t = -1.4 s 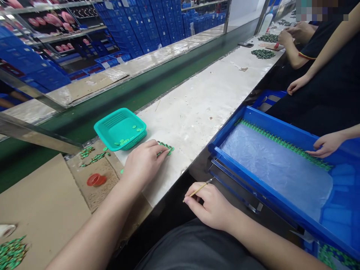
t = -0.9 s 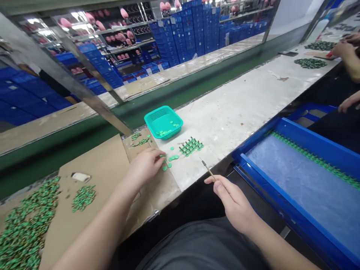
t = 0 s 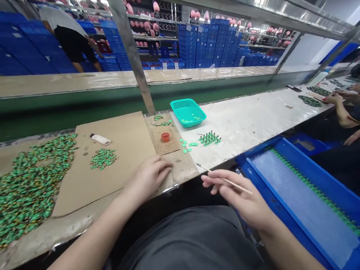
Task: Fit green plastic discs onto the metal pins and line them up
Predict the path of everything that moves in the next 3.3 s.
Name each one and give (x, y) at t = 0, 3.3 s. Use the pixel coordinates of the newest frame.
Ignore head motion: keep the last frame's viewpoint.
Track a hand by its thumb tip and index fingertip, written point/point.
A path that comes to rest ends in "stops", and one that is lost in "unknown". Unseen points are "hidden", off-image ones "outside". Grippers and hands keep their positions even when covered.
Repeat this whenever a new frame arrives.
thin wooden stick: (225, 180) (174, 129)
left hand: (167, 168)/(169, 170) (172, 192)/(173, 177)
right hand: (220, 188)/(209, 174) (159, 139)/(165, 145)

